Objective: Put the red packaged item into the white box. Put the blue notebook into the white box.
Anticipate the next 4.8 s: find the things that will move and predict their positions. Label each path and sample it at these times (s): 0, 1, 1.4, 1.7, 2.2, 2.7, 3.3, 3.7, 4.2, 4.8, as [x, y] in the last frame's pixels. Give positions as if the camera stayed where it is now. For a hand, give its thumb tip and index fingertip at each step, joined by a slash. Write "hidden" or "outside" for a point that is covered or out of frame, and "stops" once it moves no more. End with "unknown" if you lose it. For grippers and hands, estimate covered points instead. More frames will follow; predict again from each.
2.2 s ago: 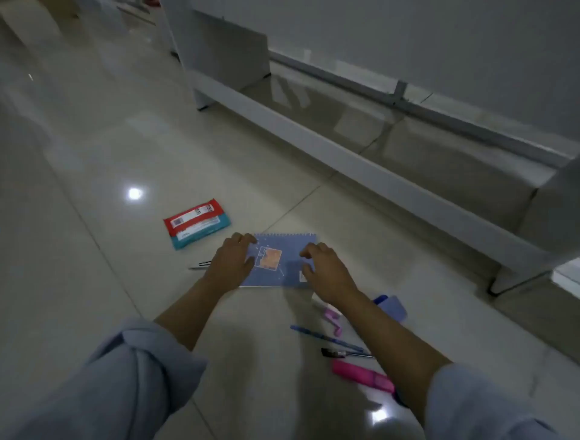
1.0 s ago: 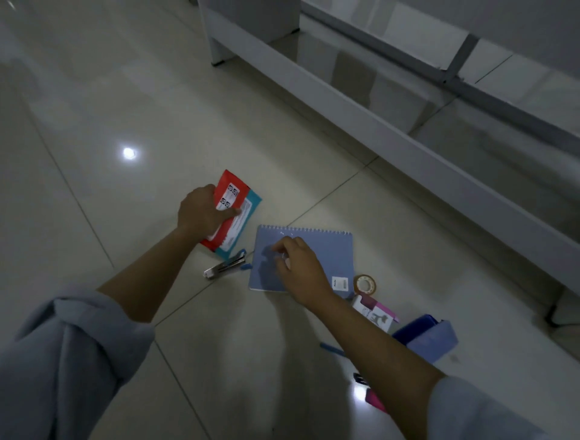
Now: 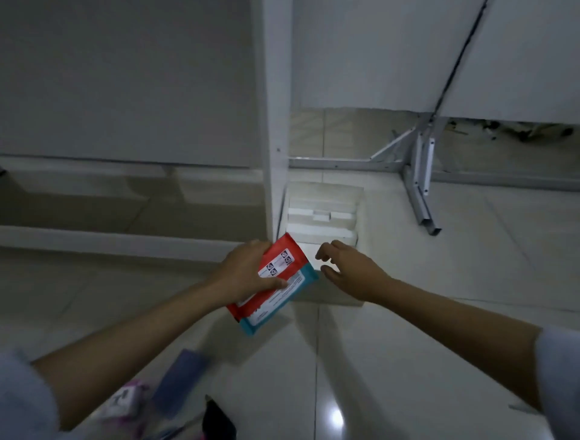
red and teal packet: [273, 283] [326, 210] [338, 215] [338, 215] [336, 215] stops
left hand: [290, 280]/[280, 257] [324, 216]/[328, 200] [339, 215]/[343, 209] [336, 221]/[341, 206] [330, 222]/[334, 205] [330, 218]/[333, 201] [333, 227]/[337, 206] [305, 263]/[311, 245] [190, 322]/[196, 301] [70, 386]/[53, 343]
right hand: [321, 265]/[318, 256] [322, 276]/[341, 281] [320, 278]/[337, 277] [321, 277]/[339, 278] [320, 277]/[337, 278] [322, 275]/[340, 279] [321, 275]/[343, 279] [321, 274]/[340, 273] [222, 318]/[235, 322] [86, 370]/[102, 371]

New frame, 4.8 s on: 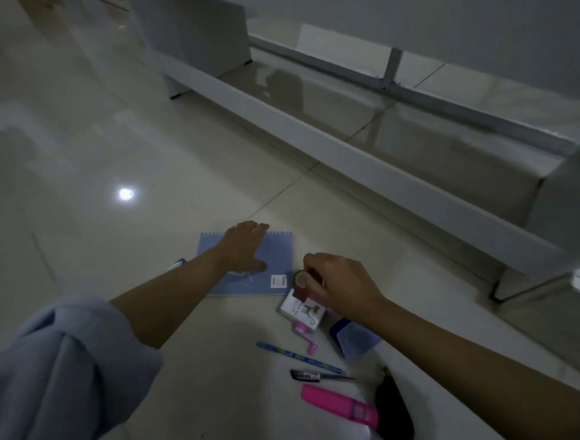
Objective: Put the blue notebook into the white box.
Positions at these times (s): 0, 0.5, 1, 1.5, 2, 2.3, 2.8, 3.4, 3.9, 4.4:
blue spiral notebook: [246, 264] [246, 258] [324, 245] outside outside outside outside outside outside outside
left hand: [267, 267]/[264, 223] [262, 268]/[255, 226] [338, 260]/[348, 215] [566, 338]/outside outside outside outside outside outside outside
right hand: [305, 270]/[316, 279] [302, 261]/[310, 268] [364, 245]/[376, 198] outside outside outside outside outside outside outside

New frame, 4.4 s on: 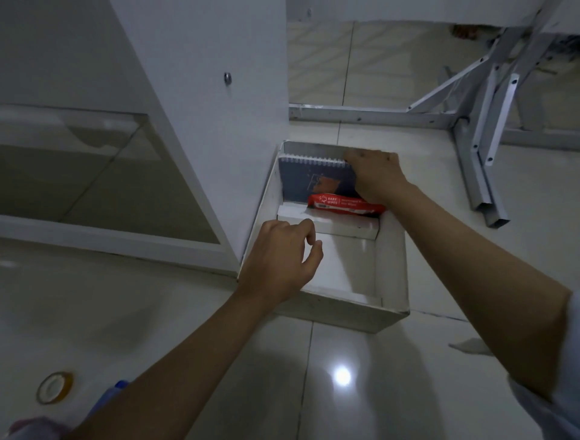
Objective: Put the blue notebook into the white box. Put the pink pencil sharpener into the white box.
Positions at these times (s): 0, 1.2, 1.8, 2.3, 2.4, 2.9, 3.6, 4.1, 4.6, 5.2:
blue spiral notebook: [324, 181] [335, 170] stops
pink and white pencil sharpener: outside outside outside outside outside outside outside [75, 430] [209, 349] [315, 217]
left hand: [322, 237]/[316, 239] [322, 237]/[313, 242] [315, 236]/[312, 239] [180, 338]/[171, 351] [118, 392]/[115, 403] outside outside/[45, 419] outside/[66, 412] [188, 411]/[202, 333] [334, 235]/[303, 197]
right hand: [356, 179]/[348, 156] [349, 197]/[352, 175] [323, 253]/[326, 260] [310, 267]/[313, 271] [300, 272]/[300, 274] outside/[161, 436] outside outside/[76, 416] [275, 325]/[263, 301] [344, 229]/[347, 231]

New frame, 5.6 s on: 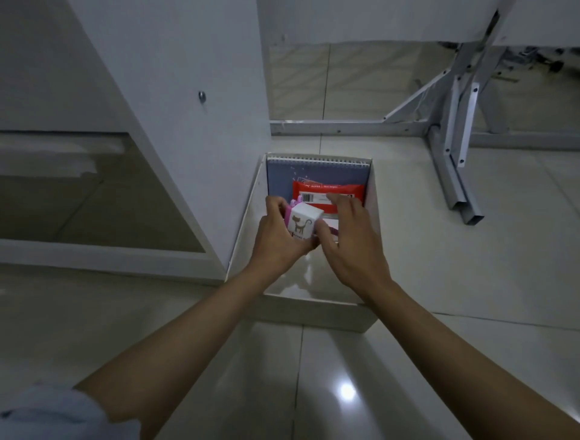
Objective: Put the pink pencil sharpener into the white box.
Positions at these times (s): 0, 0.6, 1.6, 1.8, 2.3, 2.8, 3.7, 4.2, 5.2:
pink and white pencil sharpener: [304, 220] [312, 234] [336, 241] [330, 233] [336, 244] [332, 241] [338, 249] [342, 244] [352, 241]
left hand: [324, 229]/[291, 204] [292, 250]/[285, 258] [291, 257]/[287, 265] [291, 257]/[287, 264] [291, 257]/[288, 266] [291, 256]/[288, 265] [291, 256]/[287, 265] [292, 255]/[288, 266] [260, 276]/[256, 287]
right hand: [318, 218]/[330, 194] [315, 241]/[313, 213] [334, 252]/[330, 224] [322, 242]/[322, 207] [336, 239]/[324, 213] [333, 226]/[332, 207] [335, 253]/[327, 204] [347, 225]/[334, 191] [276, 273]/[278, 268]

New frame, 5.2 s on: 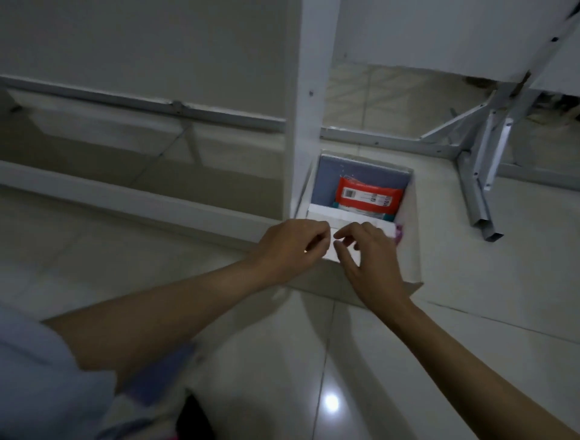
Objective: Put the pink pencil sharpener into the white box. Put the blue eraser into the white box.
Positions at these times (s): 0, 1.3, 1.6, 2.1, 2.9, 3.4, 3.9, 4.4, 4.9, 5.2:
blue block eraser: [163, 375] [154, 366] [152, 358] [206, 339] [370, 212] [318, 226] [317, 226] [332, 230] stops
left hand: [327, 239]/[322, 247] [162, 371]/[140, 375] [164, 355]/[143, 368] [213, 341]/[206, 350] [337, 244]/[332, 250] [344, 233]/[337, 239] [344, 230]/[335, 240] [341, 232]/[345, 236] [209, 319]/[216, 321] [92, 392]/[103, 393]
right hand: [335, 242]/[336, 239] [191, 366]/[188, 373] [187, 350]/[190, 354] [202, 329]/[211, 319] [355, 212]/[364, 202] [322, 230]/[322, 221] [325, 228]/[321, 213] [340, 225]/[340, 221] [276, 281]/[269, 279] [184, 369]/[172, 374]

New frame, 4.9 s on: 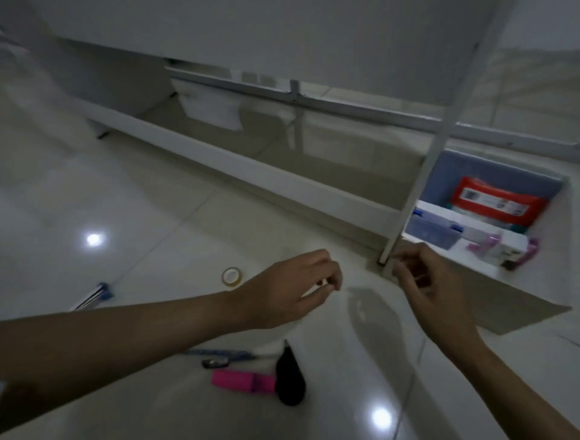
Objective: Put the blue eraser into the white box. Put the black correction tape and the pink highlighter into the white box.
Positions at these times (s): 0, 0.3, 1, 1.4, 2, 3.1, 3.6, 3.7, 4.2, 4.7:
black correction tape: [290, 377] [290, 377] [283, 370] [278, 366] [338, 333] [513, 224] [481, 218] [479, 211] [457, 207] [466, 205]
pink highlighter: [244, 381] [244, 381] [240, 380] [242, 362] [294, 333] [466, 211] [462, 206] [463, 204] stops
left hand: [334, 282]/[338, 286] [232, 315]/[239, 319] [234, 378]/[238, 354] [227, 351]/[236, 377] [285, 319]/[299, 339] [467, 205]/[461, 214] [465, 203]/[460, 201] [466, 201]/[463, 203] stops
right hand: [395, 264]/[390, 261] [296, 321]/[288, 321] [225, 389]/[235, 377] [240, 382]/[264, 340] [337, 323]/[322, 315] [522, 214]/[526, 203] [486, 209]/[491, 197] [484, 204]/[490, 194] [452, 204]/[455, 197] [454, 202]/[461, 189]

